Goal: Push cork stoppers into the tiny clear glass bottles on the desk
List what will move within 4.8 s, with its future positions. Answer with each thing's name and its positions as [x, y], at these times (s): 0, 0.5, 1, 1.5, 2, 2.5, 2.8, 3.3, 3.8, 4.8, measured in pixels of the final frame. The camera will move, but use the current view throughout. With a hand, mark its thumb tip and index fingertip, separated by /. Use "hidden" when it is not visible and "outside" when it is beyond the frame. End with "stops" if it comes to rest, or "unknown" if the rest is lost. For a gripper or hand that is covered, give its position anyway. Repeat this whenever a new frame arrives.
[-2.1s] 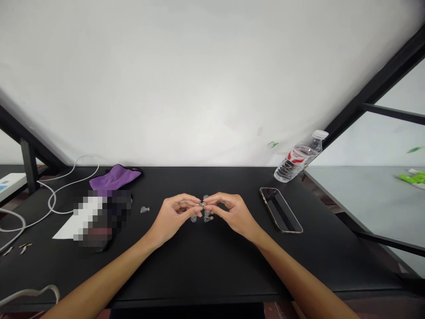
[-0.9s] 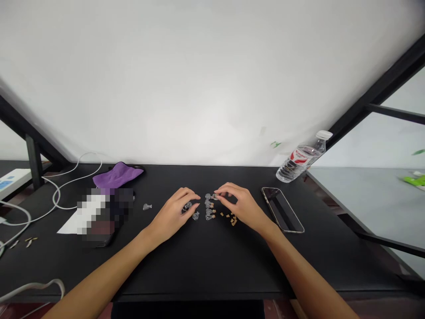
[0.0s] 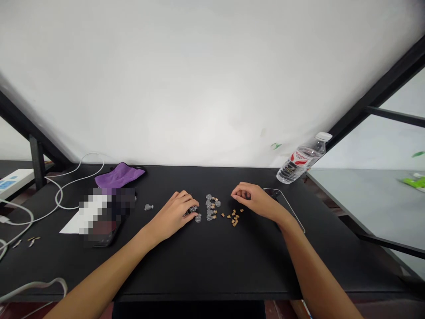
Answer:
tiny clear glass bottle: [193, 209] [196, 201] [195, 196] [200, 198] [203, 206] stops
small cork stopper: [234, 212] [233, 211] [235, 214] [221, 199] [207, 206] stops
left hand: [196, 212]/[199, 209] [195, 203]/[201, 200] [195, 199]/[197, 196] [199, 201]/[200, 199] [205, 209]/[207, 205] [205, 211]/[206, 207] [205, 211]/[205, 208] [205, 212]/[205, 209] [205, 213]/[207, 212] [203, 210]/[206, 207]
right hand: [232, 195]/[232, 198] [230, 210]/[237, 213] [234, 214]/[236, 215] [224, 200]/[222, 202] [210, 208]/[210, 206] [211, 207]/[210, 207] [211, 206]/[209, 207] [215, 207]/[208, 208] [213, 206]/[207, 208] [211, 199]/[208, 200]

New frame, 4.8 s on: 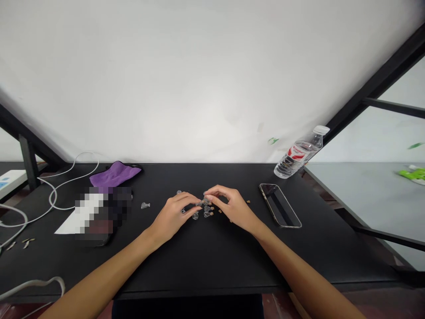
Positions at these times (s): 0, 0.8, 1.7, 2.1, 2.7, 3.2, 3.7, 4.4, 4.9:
tiny clear glass bottle: [195, 216] [195, 215] [198, 207] stops
small cork stopper: hidden [220, 212] [213, 209] [203, 207] [202, 206] [203, 206] [203, 206] hidden hidden
left hand: [200, 208]/[202, 204] [201, 220]/[195, 215] [201, 211]/[202, 207] [201, 213]/[203, 209] [202, 210]/[199, 209] [203, 209]/[198, 208] [199, 210]/[201, 198] [193, 206]/[195, 203] [185, 202]/[190, 201]
right hand: [207, 196]/[204, 197] [226, 186]/[224, 190] [217, 212]/[215, 211] [206, 209]/[205, 208] [206, 207]/[203, 208] [204, 206]/[204, 206] [205, 205]/[204, 205] [206, 208]/[206, 208] [212, 204]/[214, 208]

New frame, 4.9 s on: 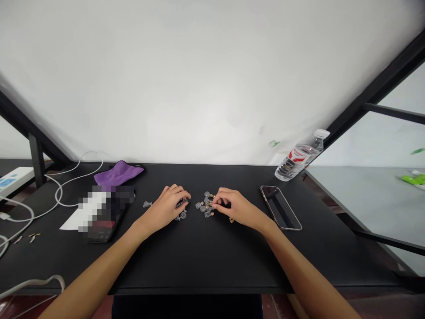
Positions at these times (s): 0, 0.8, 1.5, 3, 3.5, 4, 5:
tiny clear glass bottle: [182, 203] [188, 193] [200, 203] [200, 208] [199, 210] stops
tiny clear glass bottle: hidden hidden hidden hidden hidden [180, 193] [190, 193]
small cork stopper: hidden [225, 213] [204, 204] [204, 208] [203, 209] stops
left hand: [187, 201]/[192, 200] [190, 195]/[194, 192] [202, 206]/[199, 200] [202, 211]/[202, 209] [201, 214]/[199, 208] [182, 196]/[185, 192] [190, 191]/[191, 190]
right hand: [214, 204]/[215, 208] [225, 213]/[228, 214] [205, 206]/[207, 206] [206, 205]/[204, 202] [220, 188]/[218, 192] [227, 185]/[225, 189] [249, 203]/[250, 205]

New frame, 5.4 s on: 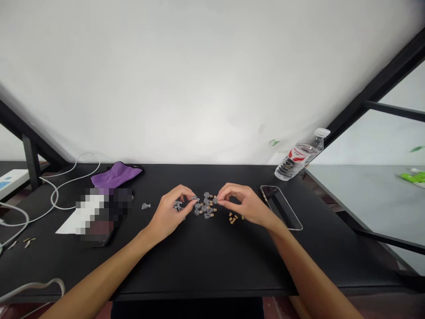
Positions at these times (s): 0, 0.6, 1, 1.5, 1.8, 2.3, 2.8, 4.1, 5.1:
tiny clear glass bottle: [195, 198] [199, 205] [199, 206] [199, 207] [200, 207] [199, 203] [194, 201] hidden hidden
small cork stopper: [218, 198] [202, 205] [202, 206] [202, 207] [202, 206] [202, 203] hidden hidden hidden
left hand: [195, 200]/[195, 199] [201, 207]/[199, 206] [202, 209]/[196, 207] [201, 209]/[197, 211] [201, 209]/[198, 214] [198, 206]/[199, 205] [195, 201]/[195, 200] [185, 195]/[189, 196] [191, 200]/[196, 196]
right hand: [220, 201]/[220, 202] [202, 209]/[204, 206] [202, 207]/[203, 206] [204, 205]/[203, 208] [204, 205]/[203, 210] [207, 198]/[203, 201] [212, 192]/[207, 197] [219, 190]/[215, 195] [230, 201]/[233, 206]

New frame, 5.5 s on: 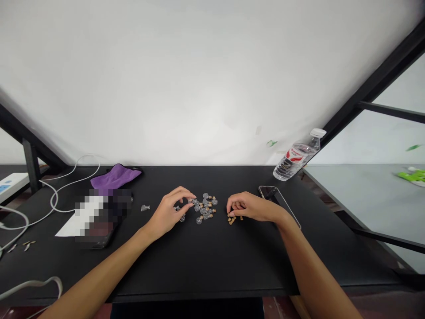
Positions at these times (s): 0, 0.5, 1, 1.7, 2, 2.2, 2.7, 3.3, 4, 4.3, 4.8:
tiny clear glass bottle: [193, 201] [197, 205] [199, 206] [198, 206] [199, 208] [199, 205] [199, 204] [200, 207] stops
small cork stopper: [229, 214] [207, 203] [203, 205] [202, 206] [202, 206] [202, 204] [202, 203] [203, 205] stops
left hand: [193, 202]/[196, 199] [198, 207]/[198, 203] [199, 210]/[199, 204] [199, 209]/[197, 205] [201, 212]/[199, 206] [200, 211]/[199, 204] [199, 208]/[201, 202] [198, 208]/[200, 202] [200, 211]/[199, 211] stops
right hand: [228, 214]/[230, 215] [208, 204]/[207, 204] [205, 207]/[204, 204] [204, 208]/[202, 207] [205, 206]/[202, 205] [206, 205]/[203, 203] [206, 203]/[203, 201] [206, 205]/[204, 203] [206, 207]/[203, 207] stops

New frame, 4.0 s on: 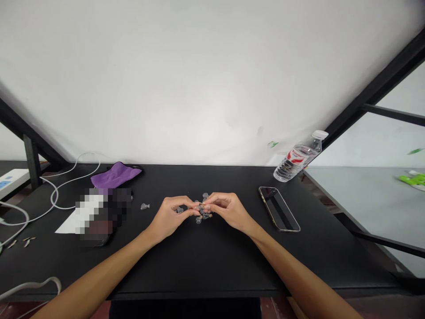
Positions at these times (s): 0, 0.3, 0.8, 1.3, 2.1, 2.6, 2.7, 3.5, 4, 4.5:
tiny clear glass bottle: [200, 208] [200, 211] [200, 209] [193, 198] hidden hidden hidden hidden hidden hidden
tiny clear glass bottle: hidden hidden hidden hidden hidden hidden [181, 216] [185, 214] [196, 207] [198, 207]
small cork stopper: [203, 206] [203, 207] [203, 208] [198, 197] hidden hidden hidden hidden hidden hidden
small cork stopper: hidden hidden hidden hidden hidden [228, 219] [229, 222] [213, 207] [200, 207] [200, 206]
left hand: [200, 211]/[199, 211] [201, 214]/[200, 213] [201, 212]/[201, 210] [193, 201]/[195, 197] [191, 195]/[194, 196] [185, 204]/[186, 204] [185, 205]/[186, 206] [188, 217]/[186, 215] [199, 209]/[197, 207] [200, 210]/[198, 206]
right hand: [206, 207]/[203, 206] [205, 205]/[203, 208] [205, 205]/[203, 207] [220, 185]/[216, 187] [232, 205]/[237, 208] [229, 210]/[234, 211] [229, 221]/[231, 220] [213, 208]/[216, 209] [202, 210]/[203, 208] [203, 207]/[204, 207]

